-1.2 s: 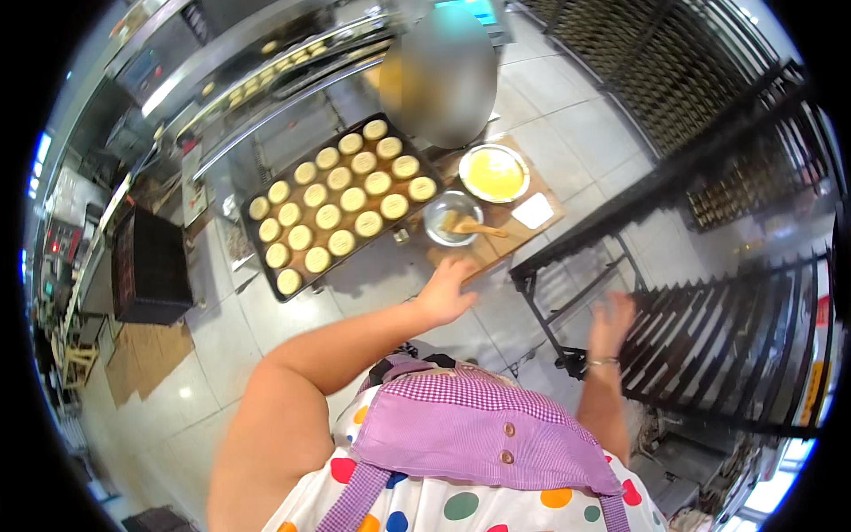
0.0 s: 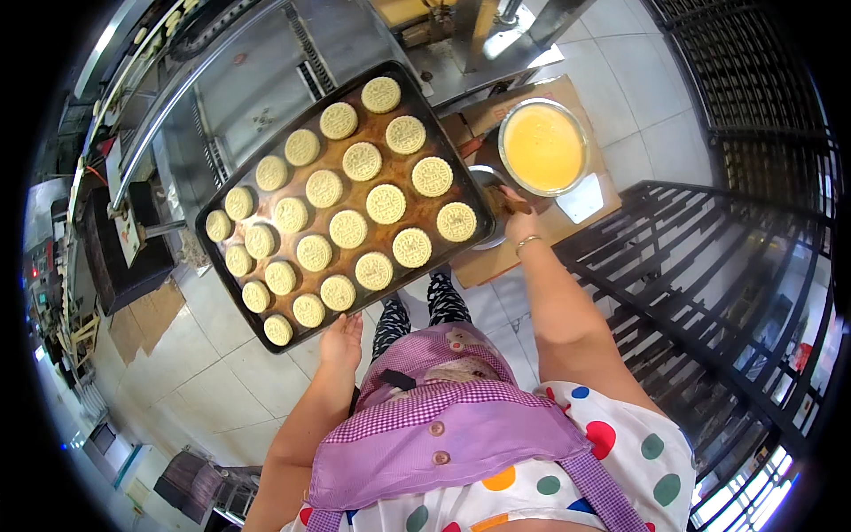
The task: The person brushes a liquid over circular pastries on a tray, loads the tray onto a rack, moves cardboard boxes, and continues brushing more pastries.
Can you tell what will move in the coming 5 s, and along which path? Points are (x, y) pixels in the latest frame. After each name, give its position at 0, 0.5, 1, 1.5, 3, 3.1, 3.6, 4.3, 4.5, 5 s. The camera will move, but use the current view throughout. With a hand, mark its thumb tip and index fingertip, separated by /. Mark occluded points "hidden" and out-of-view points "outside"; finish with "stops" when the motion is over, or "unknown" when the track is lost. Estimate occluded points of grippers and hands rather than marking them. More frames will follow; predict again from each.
wooden pastry brush: (505, 201) (592, 139) (567, 161) (428, 141) (239, 249) (242, 243) (302, 206) (516, 109) (578, 139) (564, 154)
left hand: (343, 315)/(345, 313) (343, 320)/(345, 316) (346, 319)/(346, 314) (355, 328)/(362, 332) (304, 366)/(303, 363) (307, 365)/(307, 362) (322, 362)/(319, 358) (369, 352)/(364, 345) stops
right hand: (504, 204)/(503, 190) (586, 148)/(592, 140) (562, 171)/(572, 158) (463, 161)/(478, 128) (275, 232)/(284, 212) (282, 236)/(285, 211) (343, 206)/(347, 181) (510, 123)/(518, 108) (575, 147)/(585, 136) (559, 158)/(573, 144)

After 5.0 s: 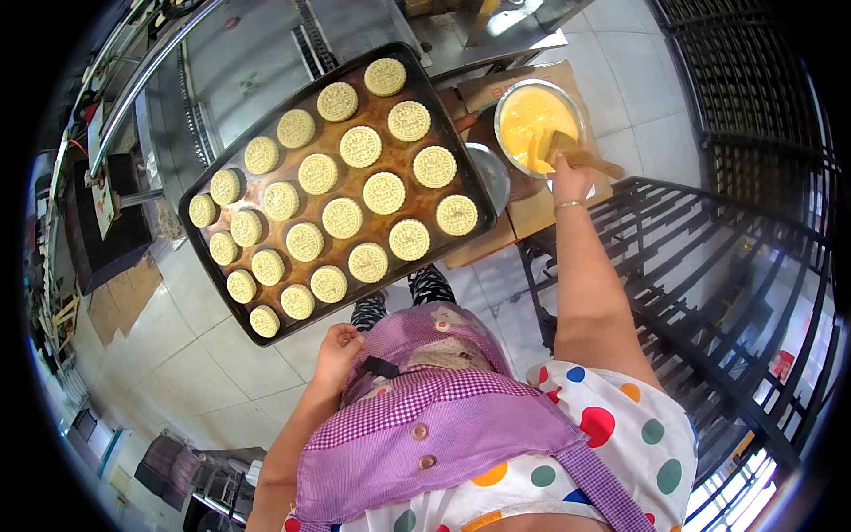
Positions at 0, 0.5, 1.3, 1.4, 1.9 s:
wooden pastry brush: (572, 153) (482, 207) (275, 256) (289, 241) (303, 302)
left hand: (360, 340)/(354, 330) (333, 353)/(328, 344) (306, 373)/(300, 364) stops
right hand: (561, 153)/(575, 140) (459, 216)/(477, 181) (270, 269)/(273, 247) (291, 252)/(296, 233) (303, 308)/(300, 285)

